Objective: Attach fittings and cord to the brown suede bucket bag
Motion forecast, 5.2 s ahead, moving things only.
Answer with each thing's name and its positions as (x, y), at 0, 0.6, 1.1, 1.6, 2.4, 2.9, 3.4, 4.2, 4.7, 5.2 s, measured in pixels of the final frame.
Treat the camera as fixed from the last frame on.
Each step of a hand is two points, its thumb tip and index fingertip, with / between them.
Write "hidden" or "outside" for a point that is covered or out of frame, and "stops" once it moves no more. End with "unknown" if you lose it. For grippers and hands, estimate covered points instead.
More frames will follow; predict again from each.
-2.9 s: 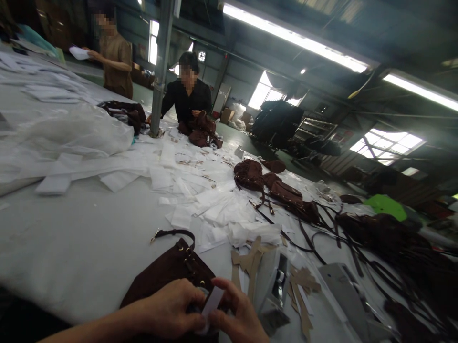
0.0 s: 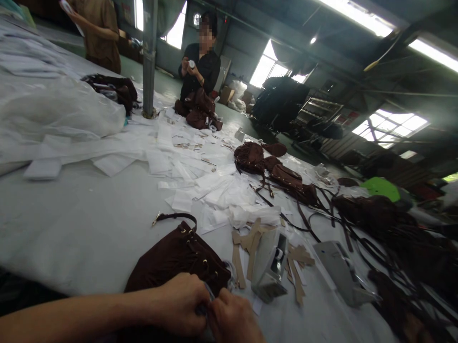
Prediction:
coiled strap in translucent wrap: (211, 307) (205, 291) (204, 299) (215, 288) (219, 295) (214, 289) (215, 283) (213, 284) (221, 292) (215, 296)
white paper band: (210, 305) (207, 292) (211, 292) (210, 292) (212, 299) (210, 285) (209, 283) (207, 287) (216, 296) (215, 299)
left hand: (201, 323)/(203, 327) (209, 296)/(207, 306) (210, 284)/(204, 296) (210, 278)/(201, 293) (214, 287)/(202, 307) (210, 278)/(201, 301) (211, 275)/(200, 295) (208, 280)/(198, 296) (218, 291)/(210, 301) (223, 302)/(212, 309)
right hand: (216, 314)/(212, 316) (218, 300)/(210, 306) (219, 305)/(208, 292) (224, 311)/(218, 296) (212, 303)/(202, 320) (216, 320)/(204, 321) outside/(294, 340) (279, 299)/(270, 306) unknown

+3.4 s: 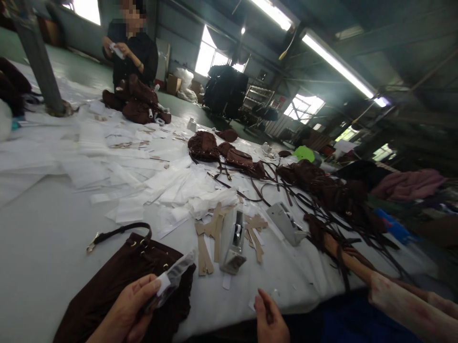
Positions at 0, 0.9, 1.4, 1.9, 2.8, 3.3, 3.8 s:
coiled strap in translucent wrap: (170, 280) (170, 282) (180, 285) (174, 291) (175, 281) (178, 289) (175, 306)
white paper band: (163, 284) (163, 289) (174, 293) (172, 296) (167, 287) (172, 295) hidden
left hand: (163, 275)/(155, 300) (161, 282)/(154, 302) (174, 287)/(169, 300) (178, 296)/(170, 307) (162, 270)/(163, 304) (170, 277)/(166, 304) (169, 287)/(172, 302)
right hand: (257, 295)/(256, 290) (238, 265)/(234, 273) unknown

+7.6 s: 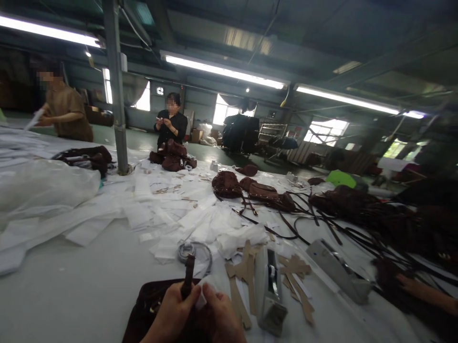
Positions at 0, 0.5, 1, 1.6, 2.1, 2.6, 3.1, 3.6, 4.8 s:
short brown strap with gold buckle: (189, 274) (193, 276) (205, 259) (204, 281) (205, 287) (208, 287) (203, 281) (188, 284) (196, 283)
translucent white protective sleeve: (203, 291) (207, 292) (220, 283) (217, 280) (218, 282) (217, 285) (212, 283) (226, 276) (225, 273)
left hand: (202, 282)/(193, 300) (202, 279)/(199, 289) (206, 261)/(199, 273) (203, 288)/(205, 295) (209, 290)/(213, 298) (214, 291)/(219, 299) (208, 287)/(212, 280) (198, 280)/(195, 292) (201, 291)/(200, 300)
right hand: (203, 282)/(198, 295) (209, 280)/(201, 289) (226, 271)/(220, 275) (225, 269)/(218, 273) (224, 271)/(218, 274) (220, 274)/(213, 279) (211, 277)/(205, 280) unknown

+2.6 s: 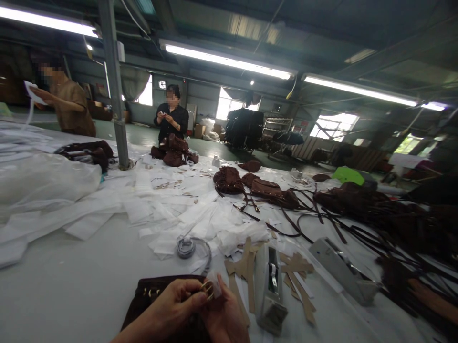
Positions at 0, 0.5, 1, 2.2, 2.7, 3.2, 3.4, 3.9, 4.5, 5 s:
short brown strap with gold buckle: (202, 290) (198, 283) (184, 286) (195, 286) (196, 279) (191, 259) (193, 258) (185, 254) (189, 243) (194, 244)
translucent white protective sleeve: (214, 286) (209, 284) (223, 276) (223, 273) (215, 271) (207, 247) (209, 246) (198, 243) (202, 235) (204, 229)
left hand: (209, 293)/(215, 301) (204, 288)/(209, 280) (194, 279)/(191, 291) (196, 292)/(196, 301) (191, 287)/(199, 264) (183, 277)/(185, 275) (185, 272)/(185, 259) (181, 263)/(189, 248) (186, 257)/(191, 238) (186, 253)/(187, 265)
right hand: (217, 274)/(210, 279) (208, 277)/(202, 280) unknown

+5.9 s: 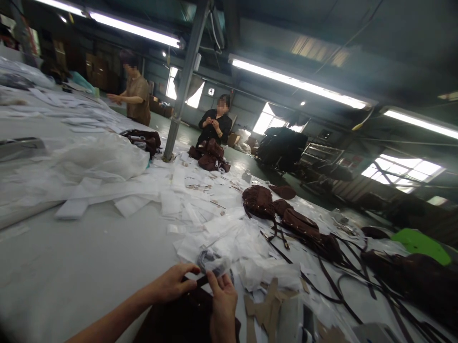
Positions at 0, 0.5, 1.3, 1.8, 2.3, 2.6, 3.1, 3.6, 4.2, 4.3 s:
short brown strap with gold buckle: (206, 278) (198, 278) (198, 279) (200, 291) (216, 282) (229, 276) (229, 283) (217, 278) (212, 296) (216, 296)
translucent white protective sleeve: (220, 267) (211, 270) (207, 272) (207, 281) (216, 282) (231, 274) (231, 282) (221, 275) (212, 296) (216, 296)
left hand: (196, 285)/(200, 280) (185, 287)/(189, 287) (182, 287)/(186, 282) (183, 301)/(192, 301) (186, 296)/(191, 289) (227, 273)/(224, 284) (223, 293)/(224, 295) (213, 284)/(207, 293) (201, 284)/(200, 290) (203, 284)/(194, 295)
right hand: (207, 270)/(211, 265) (193, 283)/(193, 288) (185, 293)/(180, 294) (219, 267)/(211, 272) (239, 257)/(236, 256) (237, 260)/(234, 256) (249, 262)/(247, 258) (274, 261)/(268, 254) (224, 271)/(227, 292) (227, 276)/(235, 295)

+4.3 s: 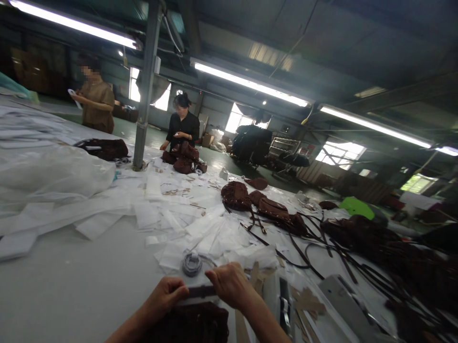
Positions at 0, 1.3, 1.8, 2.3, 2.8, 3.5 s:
short brown strap with gold buckle: (200, 292) (198, 270) (186, 266) (191, 264) (192, 266) (182, 267)
translucent white protective sleeve: (200, 292) (198, 270) (186, 266) (191, 263) (192, 265) (182, 266)
left hand: (187, 284)/(180, 297) (199, 282)/(194, 291) (188, 263)/(185, 276) (185, 266)/(186, 273) (188, 264)/(184, 267) (185, 259)/(178, 268)
right hand: (208, 269)/(218, 285) (213, 245)/(207, 254) (204, 254)/(190, 258) (194, 263)/(190, 275) (196, 265)/(191, 274) (189, 265)/(181, 273)

